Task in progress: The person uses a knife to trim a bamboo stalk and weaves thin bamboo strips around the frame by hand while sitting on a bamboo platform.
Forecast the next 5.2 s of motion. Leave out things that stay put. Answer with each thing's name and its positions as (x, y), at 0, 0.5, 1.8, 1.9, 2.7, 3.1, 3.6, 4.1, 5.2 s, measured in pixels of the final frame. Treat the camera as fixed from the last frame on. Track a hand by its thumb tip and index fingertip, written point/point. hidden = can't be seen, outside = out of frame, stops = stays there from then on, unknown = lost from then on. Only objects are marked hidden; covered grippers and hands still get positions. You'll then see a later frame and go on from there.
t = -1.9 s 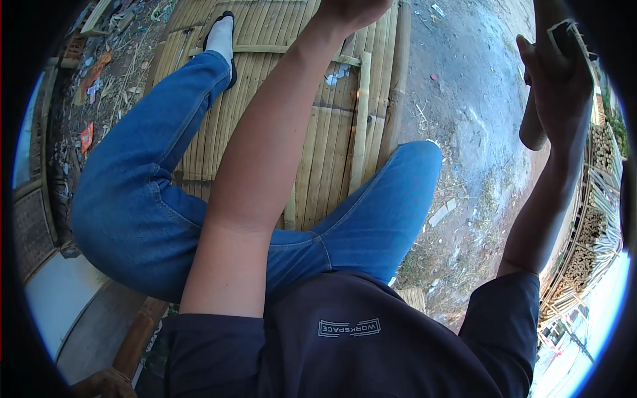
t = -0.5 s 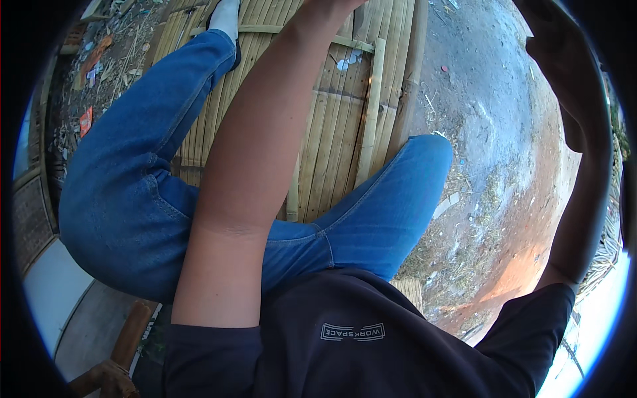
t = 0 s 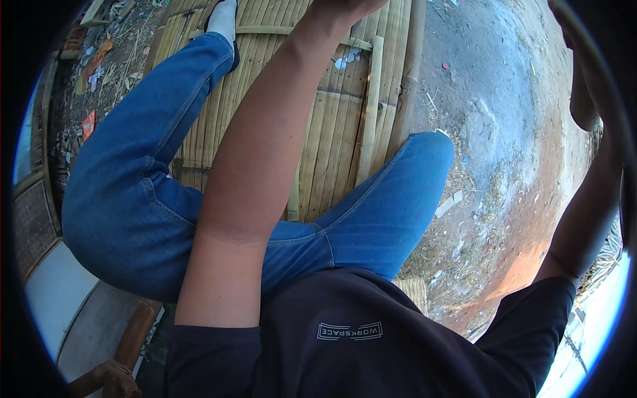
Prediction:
thick notched bamboo tube: hidden (522, 17) (388, 64) (389, 63) (392, 70) (395, 70) (396, 65) (396, 63) (391, 70)
black-handled knife: hidden hidden hidden hidden (170, 45) (185, 42) (190, 35) stops
left hand: outside outside outside outside (183, 42)/(164, 50) (197, 43)/(179, 42) (308, 52)/(317, 42) (322, 63)/(323, 58) (349, 27)/(343, 26)

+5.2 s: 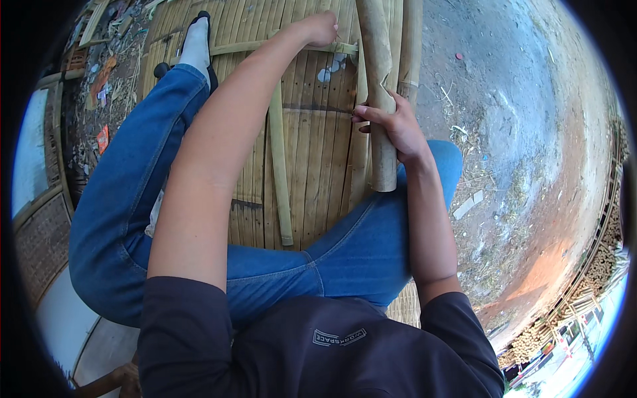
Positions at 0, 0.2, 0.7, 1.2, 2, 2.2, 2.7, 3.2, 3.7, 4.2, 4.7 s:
thick notched bamboo tube: (379, 78) (380, 79) (384, 76) (385, 77) (381, 77) (382, 78) (392, 79) (394, 78) (357, 67) (362, 61) (363, 63)
left hand: (336, 28)/(330, 27) (336, 33)/(331, 28) (326, 27)/(322, 22) (324, 42)/(322, 38) (330, 40)/(325, 34) (327, 37)/(323, 32) (331, 39)/(327, 30) (329, 42)/(325, 37) (325, 42)/(322, 40) (334, 42)/(329, 41) (335, 45)/(328, 46)
right hand: (358, 108)/(361, 94) (359, 109)/(363, 95) (361, 107)/(364, 95) (361, 106)/(364, 95) (361, 107)/(365, 98) (360, 108)/(364, 99) (367, 105)/(370, 96) (370, 100)/(372, 96) (358, 102)/(382, 88) (352, 96)/(379, 76) (361, 99)/(387, 76)

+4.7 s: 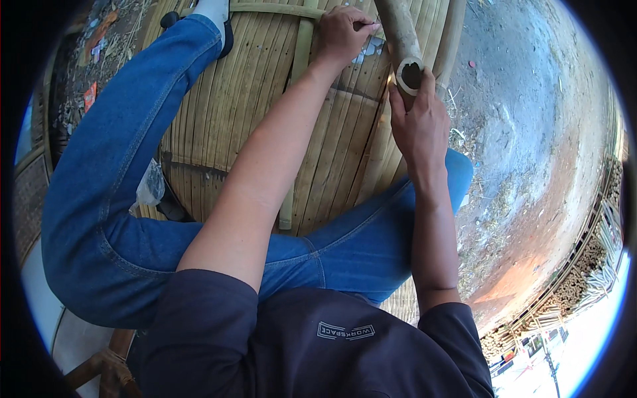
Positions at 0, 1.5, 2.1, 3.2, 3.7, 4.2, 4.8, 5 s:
thick notched bamboo tube: (404, 52) (408, 58) (401, 56) (432, 69) (421, 68) (409, 66) stops
left hand: (370, 25)/(362, 25) (370, 20)/(364, 20) (367, 22)/(358, 22) (370, 21)/(360, 14) (365, 18)/(360, 13) (375, 19)/(366, 16) (373, 9)/(367, 12) outside/(375, 4)
right hand: (394, 87)/(425, 71) (386, 85)/(422, 68) (382, 88)/(415, 69) (410, 76)/(435, 73) (401, 76)/(423, 71) (392, 74)/(408, 71) (390, 70)/(402, 76) (390, 72)/(401, 76)

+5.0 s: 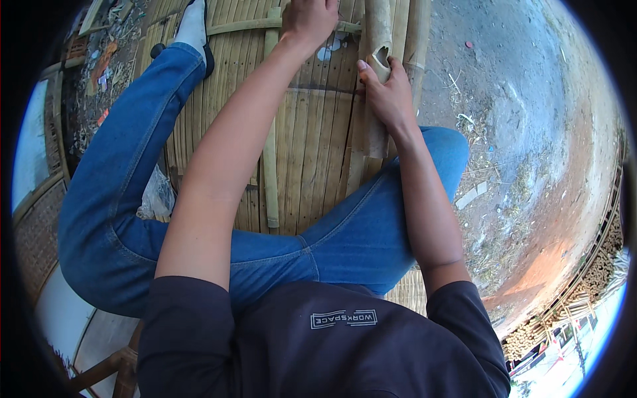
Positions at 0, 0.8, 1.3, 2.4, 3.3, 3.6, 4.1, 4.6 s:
thick notched bamboo tube: (378, 54) (377, 46) (376, 41) (376, 44) (374, 44) (371, 44) (373, 48) (373, 50)
flat greenish bamboo strip: (271, 137) (288, 128) (301, 132) (312, 120) stops
left hand: outside/(333, 1) (306, 68)/(299, 73) (318, 80)/(310, 77) (325, 50)/(319, 59) (326, 57)/(318, 58) (314, 27)/(306, 29) (317, 12)/(314, 10) (322, 13)/(322, 9)

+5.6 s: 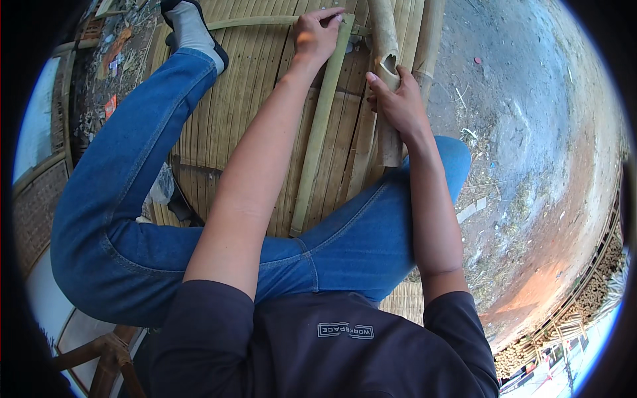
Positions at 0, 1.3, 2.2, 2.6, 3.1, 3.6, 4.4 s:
thick notched bamboo tube: (386, 60) (384, 60) (385, 61) (383, 60) (385, 60) (385, 61) (402, 61)
left hand: (339, 16)/(339, 4) (346, 21)/(346, 16) (327, 15)/(325, 13) (338, 16)/(336, 15) (344, 18)/(343, 15) (341, 19)/(338, 18) (347, 20)/(345, 18)
right hand: (366, 75)/(388, 69) (364, 75)/(386, 69) (363, 77)/(384, 71) (365, 77)/(384, 70) (366, 78)/(384, 74) (365, 78)/(388, 71) (378, 72)/(404, 67)

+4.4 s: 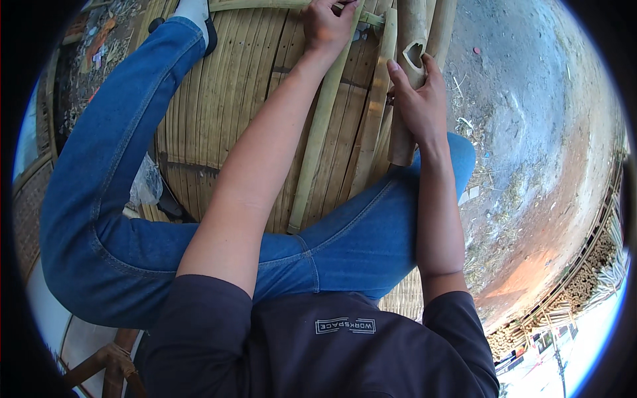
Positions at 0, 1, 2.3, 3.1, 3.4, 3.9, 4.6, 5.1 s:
thick notched bamboo tube: (412, 52) (406, 41) (377, 37) (393, 35) (390, 33) (413, 42) (408, 43) (404, 44)
right hand: (388, 63)/(412, 58) (385, 66)/(430, 28) (366, 68)/(400, 29) (374, 60)/(419, 25) (373, 59)/(421, 22) (386, 59)/(432, 36) unknown

